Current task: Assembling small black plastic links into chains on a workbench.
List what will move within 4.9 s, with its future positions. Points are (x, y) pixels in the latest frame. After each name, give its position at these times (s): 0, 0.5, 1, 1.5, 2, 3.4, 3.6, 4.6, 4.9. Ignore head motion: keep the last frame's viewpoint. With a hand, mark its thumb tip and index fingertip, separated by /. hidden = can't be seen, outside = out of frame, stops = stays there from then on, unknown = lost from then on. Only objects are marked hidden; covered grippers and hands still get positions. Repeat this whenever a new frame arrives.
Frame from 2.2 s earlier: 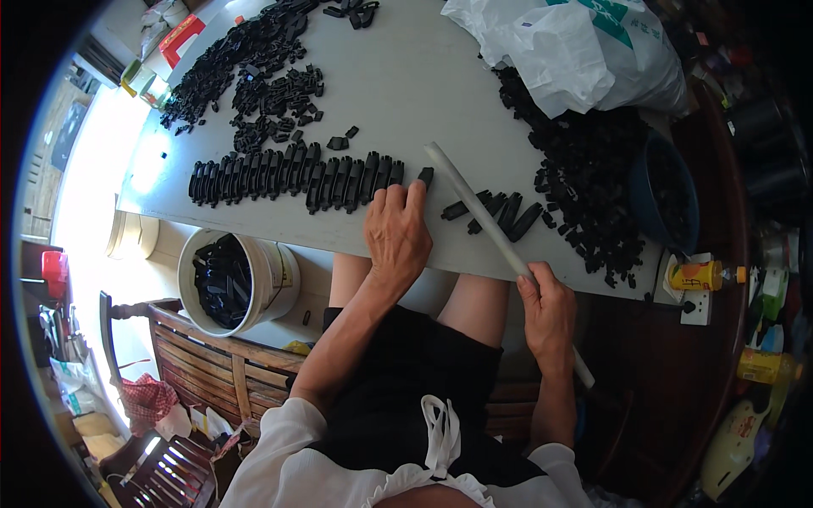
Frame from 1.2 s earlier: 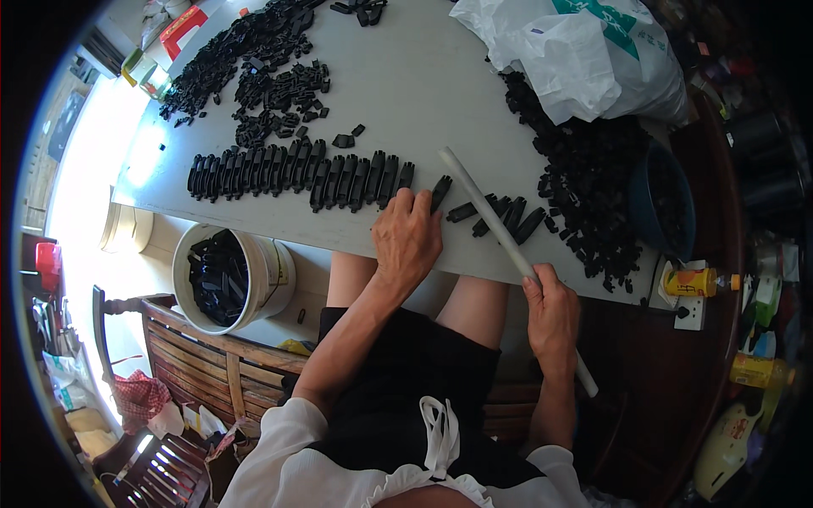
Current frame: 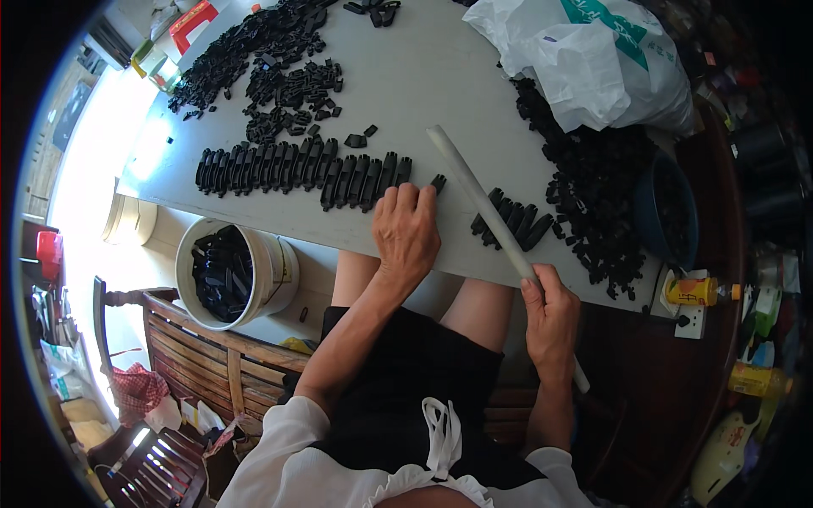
long white rod: (514, 253) (519, 262) (515, 256) (517, 259) (540, 233) (517, 244) (510, 262) (494, 254) (501, 265)
black plastic link: (432, 192) (442, 196) (452, 204) (452, 204) (462, 203) (472, 214) (472, 214) hidden hidden
black plastic link: (400, 178) (400, 178) (413, 185) (417, 188) (452, 193) (460, 205) (460, 205) hidden hidden
black plastic link: (385, 177) (385, 177) (385, 177) (385, 177) (385, 177) (421, 187) (422, 188) (448, 200) (448, 200)
black plastic link: (371, 183) (371, 183) (371, 183) (371, 183) (371, 183) (371, 183) (371, 183) (401, 193) (400, 195)
left hand: (427, 207)/(426, 196) (439, 212)/(439, 194) (408, 202)/(406, 183) (415, 204)/(412, 195) (445, 211)/(440, 199) (417, 205)/(414, 195) (415, 204)/(414, 195) (397, 212)/(393, 189) (397, 208)/(396, 191)
right hand: (525, 277)/(529, 274) (526, 282)/(530, 277) (523, 276)/(528, 272) (521, 269)/(524, 260) (547, 266)/(545, 259) (523, 270)/(526, 262) (514, 266)/(519, 264) (502, 271)/(506, 267) (501, 275)/(508, 273)

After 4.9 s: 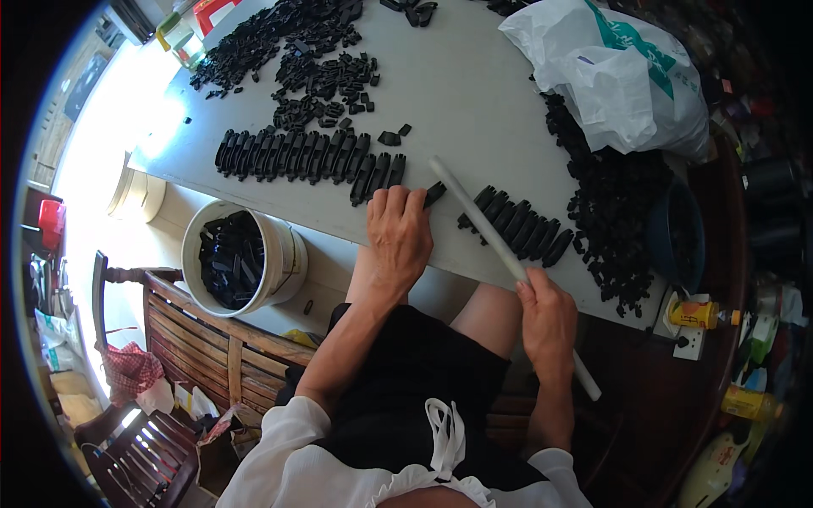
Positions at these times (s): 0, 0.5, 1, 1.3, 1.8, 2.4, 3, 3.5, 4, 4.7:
long white rod: (521, 274) (522, 266) (515, 260) (519, 245) (521, 246) (506, 246) (495, 257) (522, 245) (505, 240) (504, 248)
black plastic link: (431, 197) (431, 195) (456, 205) (456, 205) (456, 205) hidden hidden hidden hidden hidden
black plastic link: (394, 175) (394, 175) (413, 182) (419, 184) (446, 193) (449, 198) (449, 198) hidden hidden hidden
black plastic link: (377, 175) (377, 175) (377, 175) (377, 175) (377, 175) (401, 185) (398, 188) (433, 196) (433, 196) hidden
black plastic link: (362, 179) (362, 179) (362, 179) (362, 179) (362, 179) (362, 179) (362, 179) (362, 179) (399, 187) (422, 192)
left hand: (423, 209)/(425, 192) (427, 208)/(427, 193) (409, 199)/(407, 184) (415, 203)/(413, 185) (431, 210)/(426, 181) (400, 200)/(397, 182) (399, 201)/(391, 172) (400, 198)/(380, 172) (400, 204)/(389, 193) (375, 177)/(354, 157)
right hand: (520, 284)/(526, 283) (529, 283)/(533, 272) (520, 279)/(525, 269) (521, 273)/(528, 260) (529, 269)/(533, 258) (510, 270)/(517, 254) (502, 275)/(509, 263) (530, 266)/(534, 254) (510, 267)/(517, 254) (514, 269)/(518, 257)

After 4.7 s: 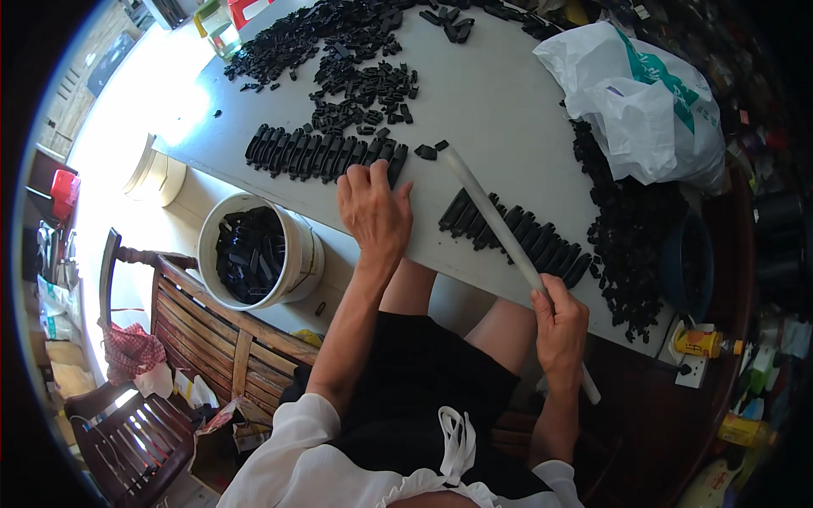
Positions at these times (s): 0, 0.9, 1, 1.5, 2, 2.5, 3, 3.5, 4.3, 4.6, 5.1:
long white rod: (527, 268) (532, 247) (532, 247) (523, 263) (514, 248) (518, 254) (509, 231) (520, 243) (487, 247) (490, 237) (510, 243)
black plastic link: (396, 165) (425, 185) (434, 189) (447, 202) (447, 202) hidden hidden hidden hidden hidden hidden
black plastic link: (384, 157) (384, 157) (384, 157) (407, 177) (417, 184) (441, 194) (441, 194) hidden hidden hidden hidden
black plastic link: hidden (370, 157) (370, 157) (370, 157) (370, 157) (373, 153) (411, 183) (431, 190) hidden hidden hidden
black plastic link: hidden hidden hidden hidden hidden hidden (358, 161) (358, 161) (390, 182) (387, 181) (412, 189)
left hand: (408, 188)/(391, 167) (420, 203)/(409, 192) (431, 208)/(420, 193) (402, 194)/(391, 185) (414, 200)/(403, 191) (382, 176)/(368, 159) (409, 199)/(399, 188) (404, 190)/(387, 168) (391, 194)/(380, 183) (389, 193)/(380, 183) (385, 177)/(365, 157)
right hand: (535, 289)/(540, 278) (535, 263)/(538, 259) (539, 268)/(541, 259) (527, 278)/(533, 267) (517, 257)/(523, 249) (525, 268)/(529, 259) (509, 254)/(515, 245) (523, 258)/(526, 249) (490, 252)/(495, 246) (492, 254)/(500, 246) (513, 257)/(518, 245)

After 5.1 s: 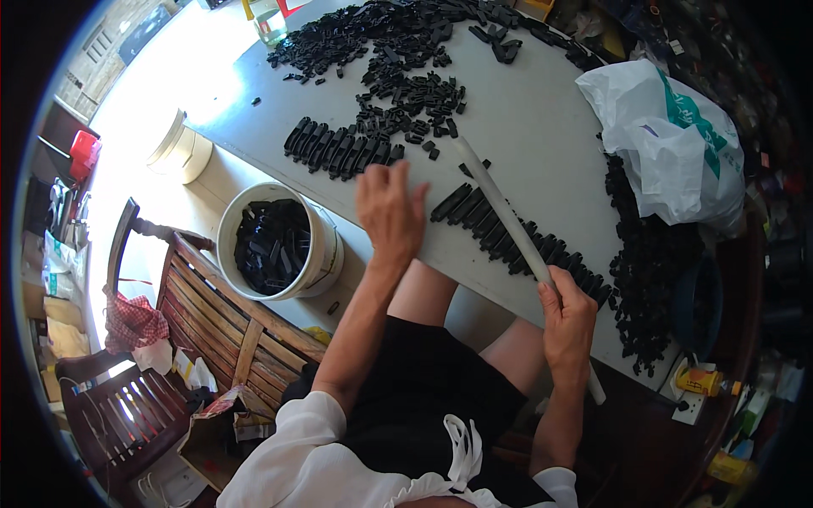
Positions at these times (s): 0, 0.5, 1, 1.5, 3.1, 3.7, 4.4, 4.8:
long white rod: (537, 267) (517, 255) (521, 251) (512, 252) (505, 237) (502, 254) (511, 231) (505, 254)
black plastic link: (393, 160) (412, 183) (431, 193) (432, 200) hidden hidden hidden hidden
black plastic link: (379, 157) (379, 157) (379, 157) (404, 177) (428, 189) hidden hidden hidden
black plastic link: hidden (362, 158) (362, 158) (362, 158) (401, 175) (421, 185) hidden hidden
black plastic link: hidden hidden (350, 157) (350, 157) (350, 157) (380, 173) (410, 178) (412, 182)
black plastic link: hidden hidden hidden hidden (340, 155) (340, 155) (340, 155) (356, 159)
left hand: (421, 188)/(405, 166) (411, 197)/(401, 187) (421, 198)/(409, 185) (404, 193)/(399, 178) (398, 192)/(387, 183) (377, 184)/(366, 171) (404, 190)/(391, 176) (356, 175)/(342, 161)
right hand: (540, 281)/(545, 270) (521, 269)/(529, 256) (524, 264)/(528, 256) (511, 259)/(519, 251) (500, 236)/(510, 244) (503, 261)/(510, 251) (513, 244)/(517, 238) (505, 260)/(511, 250)

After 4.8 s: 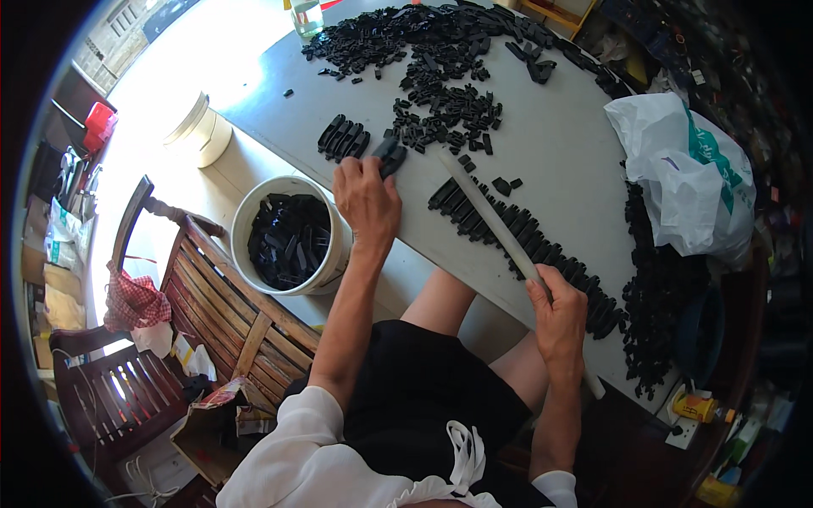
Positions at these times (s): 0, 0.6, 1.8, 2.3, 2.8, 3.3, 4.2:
long white rod: (531, 272) (522, 257) (515, 262) (506, 240) (514, 243) (510, 253) (494, 244)
black plastic link: (391, 163) (421, 180) (433, 188) (433, 188) (433, 188) hidden hidden
black plastic link: (381, 151) (395, 165) (392, 170) (401, 179) (411, 178) (422, 184) (422, 184)
black plastic link: hidden (356, 151) (356, 151) (356, 151) (356, 151) (375, 156) hidden
black plastic link: hidden (346, 143) (346, 143) (346, 143) (346, 143) (366, 146) (363, 146)
left hand: (388, 178)/(377, 164) (417, 194)/(407, 185) (395, 176)/(389, 161) (400, 187)/(389, 177) (409, 189)/(398, 177) (371, 169)/(358, 159) unknown
right hand: (530, 278)/(536, 269) (514, 254)/(523, 260) (510, 263)/(515, 260) (502, 247)/(510, 247) (516, 253)/(519, 245) (511, 262)/(517, 253) (489, 241)/(501, 246)

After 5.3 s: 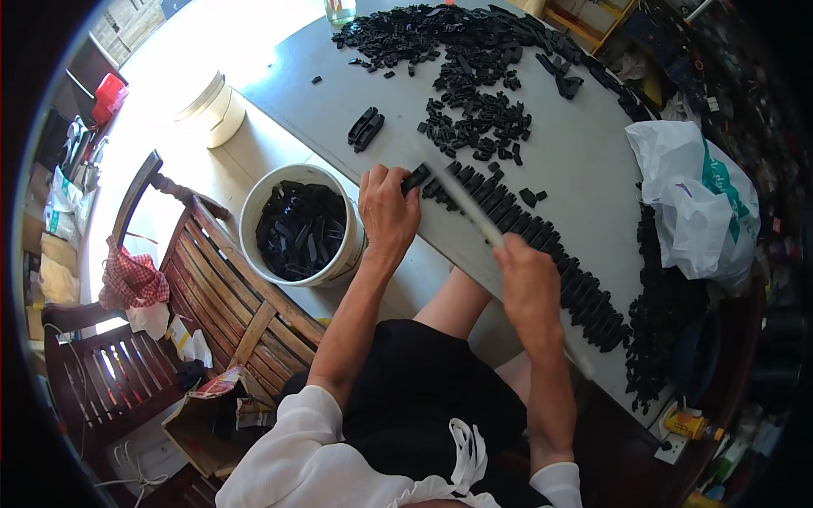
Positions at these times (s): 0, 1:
black plastic link: (368, 132) (391, 153)
left hand: (411, 190)/(405, 179) (386, 167)/(375, 158)
right hand: (504, 247)/(515, 252) (525, 260)/(531, 250)

